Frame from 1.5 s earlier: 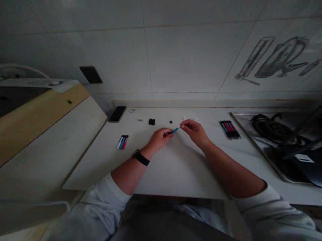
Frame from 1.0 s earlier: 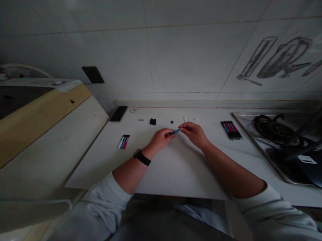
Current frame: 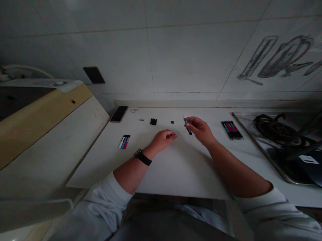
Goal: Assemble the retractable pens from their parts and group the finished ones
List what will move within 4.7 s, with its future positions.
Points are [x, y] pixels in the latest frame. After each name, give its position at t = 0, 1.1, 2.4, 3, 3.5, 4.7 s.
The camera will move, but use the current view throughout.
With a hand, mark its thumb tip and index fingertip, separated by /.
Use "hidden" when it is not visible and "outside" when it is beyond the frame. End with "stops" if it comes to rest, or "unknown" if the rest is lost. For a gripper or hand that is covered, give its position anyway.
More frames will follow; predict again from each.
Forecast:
blue pen barrel with black clip: [188, 127] [188, 135] stops
black pen grip section: hidden hidden [158, 123] [166, 124] [172, 128] [172, 130]
silver pen tip cone: hidden hidden hidden [158, 123] [168, 127] [169, 130]
left hand: [176, 136]/[176, 138] [172, 131]/[173, 133] [144, 125]/[145, 124] [158, 124]/[158, 124] [167, 129]/[168, 128] [168, 131]/[168, 131]
right hand: [186, 125]/[184, 121] [185, 137]/[183, 136] [162, 125]/[158, 123] [168, 126]/[166, 125] [173, 129]/[173, 129] [173, 131]/[173, 130]

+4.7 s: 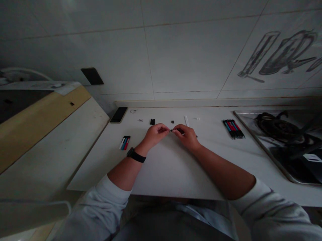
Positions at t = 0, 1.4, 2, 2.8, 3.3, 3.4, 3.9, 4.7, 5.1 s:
right hand: [173, 131]/[173, 130] [175, 130]/[175, 129] [175, 130]/[175, 134] [174, 131]/[173, 127] [177, 124]/[175, 122] [178, 124]/[175, 122] [181, 124]/[178, 126] [183, 125]/[178, 125] [179, 127]/[179, 126]

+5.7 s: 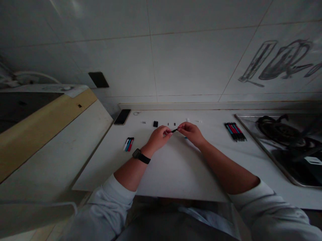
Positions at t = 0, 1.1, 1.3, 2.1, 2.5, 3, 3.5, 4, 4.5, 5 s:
white ink refill: hidden hidden [189, 125] [189, 125] [191, 125] [190, 126] [190, 126] [184, 131] stops
right hand: [178, 130]/[179, 129] [179, 130]/[176, 129] [193, 121]/[191, 119] [194, 129]/[190, 128] [193, 131]/[192, 131] [190, 133]/[189, 133] [193, 130]/[190, 131] [183, 131]/[180, 133] [182, 131]/[179, 133] [180, 134]/[177, 133]

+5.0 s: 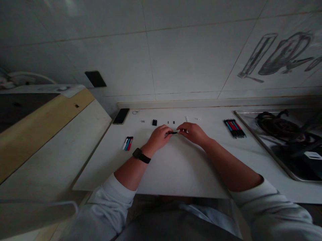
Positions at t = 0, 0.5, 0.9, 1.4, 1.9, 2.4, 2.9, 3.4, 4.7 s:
blue pen barrel with black clip: [190, 136] [190, 136] [190, 136] [189, 135] [187, 127] [186, 128] [182, 133] stops
black pen grip section: [174, 133] [172, 135] [174, 133] [170, 129] [168, 128] [169, 130] [173, 133] stops
white ink refill: [182, 131] [181, 132] [181, 133] [177, 127] [175, 127] [176, 129] hidden hidden hidden
right hand: [179, 132]/[177, 131] [175, 131]/[173, 132] [191, 116]/[183, 120] [188, 136]/[187, 136] [185, 128]/[184, 127] [185, 129]/[182, 129] [180, 134]/[178, 134] stops

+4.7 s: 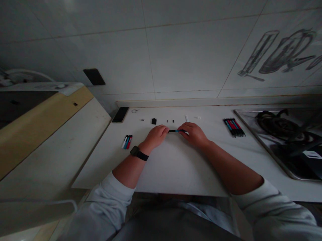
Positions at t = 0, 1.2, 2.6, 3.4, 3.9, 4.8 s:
blue pen barrel with black clip: [182, 131] [182, 132] [180, 132] [187, 122] [222, 108] [223, 120]
black pen grip section: [172, 131] [173, 132] [170, 132] [186, 135] [219, 120] hidden
silver pen tip cone: hidden hidden hidden [186, 140] [217, 125] hidden
left hand: [169, 130]/[168, 133] [170, 132]/[169, 135] [170, 134]/[169, 133] [174, 137]/[175, 138] stops
right hand: [180, 132]/[178, 131] [180, 132]/[177, 131] [179, 134]/[177, 135] [188, 121]/[188, 117] [220, 106]/[223, 101] [223, 121]/[224, 121]

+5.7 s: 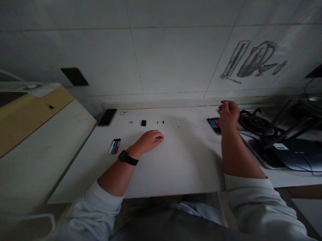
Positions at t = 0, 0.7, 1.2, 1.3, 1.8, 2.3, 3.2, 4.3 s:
red pen barrel with black clip: [118, 146] [118, 146] [118, 146] [117, 148] [121, 148] [138, 140] [161, 133] [159, 129]
left hand: [163, 139]/[164, 140] [132, 129]/[128, 131] [122, 141]/[117, 141] [123, 141]/[118, 143] [130, 142]/[126, 144] [138, 143]/[136, 144] [163, 136]/[162, 136] [160, 132]/[161, 130]

